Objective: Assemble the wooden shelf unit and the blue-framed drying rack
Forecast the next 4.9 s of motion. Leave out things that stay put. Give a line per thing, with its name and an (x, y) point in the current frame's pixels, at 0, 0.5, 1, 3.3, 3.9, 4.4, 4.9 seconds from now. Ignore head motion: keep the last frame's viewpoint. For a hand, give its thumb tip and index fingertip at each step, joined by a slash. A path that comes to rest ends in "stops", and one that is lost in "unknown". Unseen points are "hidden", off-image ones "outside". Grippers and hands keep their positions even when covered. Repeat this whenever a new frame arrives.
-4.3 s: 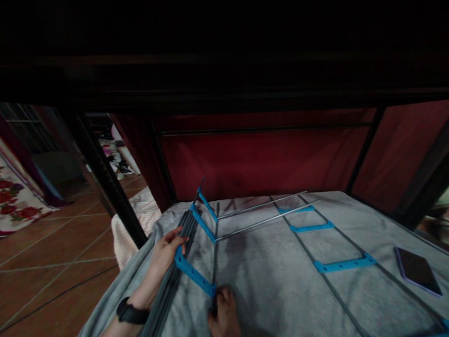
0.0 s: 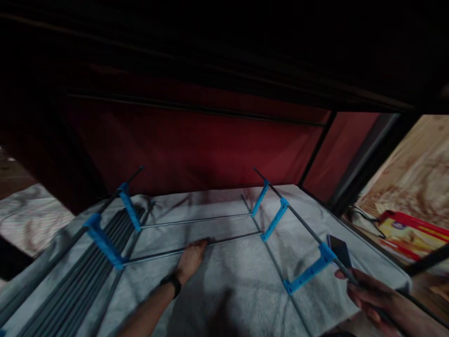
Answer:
blue and grey rack side frame with two crossbars: (107, 246) (104, 246) (104, 244) (111, 257) (109, 259) (103, 262) (100, 262)
left hand: (201, 248)/(209, 243) (205, 251)/(213, 238) (230, 259)/(238, 247) (224, 243)/(228, 238) (224, 246)/(227, 240) (223, 250)/(228, 244) (223, 252)/(228, 249)

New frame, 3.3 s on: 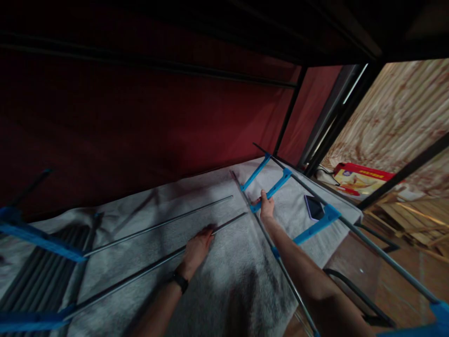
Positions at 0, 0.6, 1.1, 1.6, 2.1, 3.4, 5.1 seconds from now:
blue and grey rack side frame with two crossbars: (35, 320) (31, 326) (18, 336) outside outside (46, 257) outside
blue and grey ladder-shaped rack side frame: hidden (294, 219) (295, 224) (294, 226) (292, 229) (292, 232) (298, 224)
left hand: (211, 236)/(215, 229) (211, 239)/(214, 231) (212, 244)/(215, 236) (212, 245)/(216, 240) (205, 225)/(206, 219) (199, 219)/(203, 212) (197, 224)/(204, 215)

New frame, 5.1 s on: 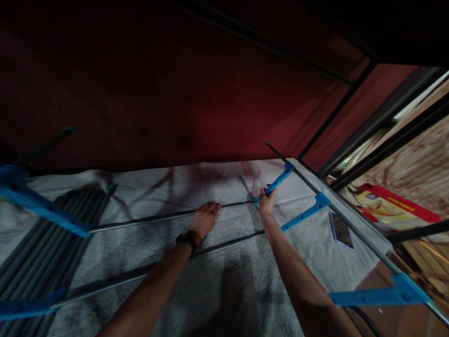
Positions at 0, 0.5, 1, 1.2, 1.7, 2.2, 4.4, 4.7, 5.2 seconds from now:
blue and grey rack side frame with two crossbars: (32, 307) (33, 315) (40, 309) (58, 254) (61, 261) (20, 320) outside outside outside
blue and grey ladder-shaped rack side frame: (330, 245) (323, 256) (318, 259) (314, 258) (317, 262) (324, 258) (317, 255) (317, 252) (323, 257)
left hand: (212, 215)/(220, 207) (212, 216)/(221, 209) (211, 214)/(221, 207) (211, 214)/(220, 207) (223, 217)/(226, 209) (237, 246)/(243, 243) (222, 265)/(222, 250) (175, 280)/(177, 270) (185, 288)/(186, 284)
right hand: (262, 190)/(266, 188) (258, 192)/(259, 191) (256, 201)/(261, 193) (265, 239)/(265, 232) (275, 223)/(270, 223) (278, 224)/(271, 226) (273, 230)/(269, 230) (272, 230)/(270, 227) unknown

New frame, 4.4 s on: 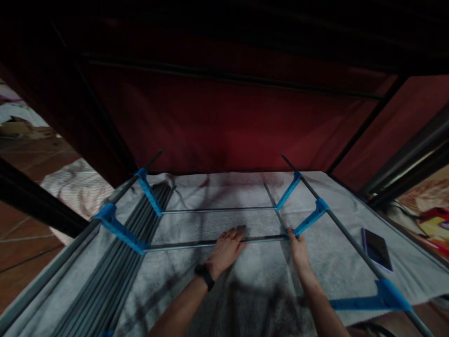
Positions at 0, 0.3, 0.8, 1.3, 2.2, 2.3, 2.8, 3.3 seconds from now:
blue and grey rack side frame with two crossbars: (123, 233) (127, 233) (125, 246) (125, 246) (122, 255) (122, 255) (129, 259) (132, 257)
blue and grey ladder-shaped rack side frame: (333, 257) (333, 254) (341, 260) (348, 266) (345, 271) (344, 271) (345, 274) (345, 278)
left hand: (243, 246)/(244, 238) (211, 248)/(212, 245) (217, 255)/(217, 256) (215, 254)/(214, 254) (212, 257)/(212, 257) (214, 257)/(213, 253) (220, 218)/(219, 212) (219, 219)/(220, 217)

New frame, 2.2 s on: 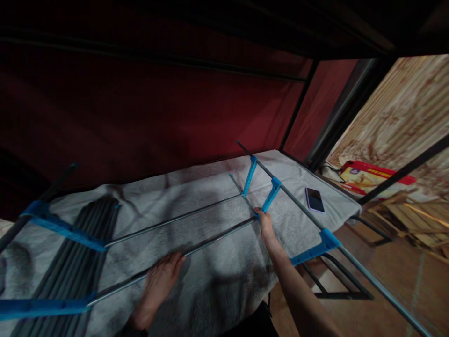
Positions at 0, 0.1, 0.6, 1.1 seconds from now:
blue and grey rack side frame with two crossbars: (46, 307) (43, 307) (60, 306) (66, 302)
left hand: (182, 259)/(183, 258) (183, 258)/(183, 255) (184, 218)/(183, 212) (184, 219)/(185, 217)

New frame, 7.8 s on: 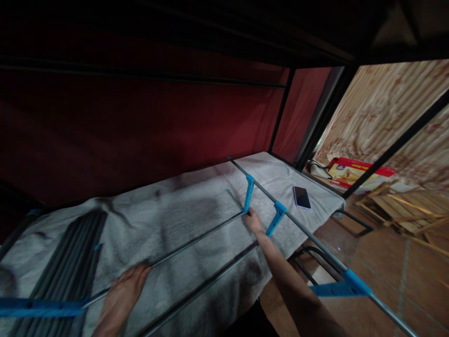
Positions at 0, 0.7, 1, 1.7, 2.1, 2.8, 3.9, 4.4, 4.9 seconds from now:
blue and grey rack side frame with two crossbars: (42, 307) (26, 325) outside outside outside outside hidden hidden outside
blue and grey ladder-shaped rack side frame: (298, 248) (301, 249) (291, 237) (280, 220) (281, 218) hidden (300, 252) (303, 250) (301, 246)
left hand: (148, 274)/(149, 268) (150, 271)/(151, 267) (150, 269)/(151, 260) (175, 325)/(171, 329) (175, 323)/(172, 329) (166, 315)/(166, 314) unknown
right hand: (247, 217)/(243, 212) (248, 219)/(244, 214) (247, 222)/(247, 214) (269, 253)/(272, 240) (267, 246)/(272, 241) unknown

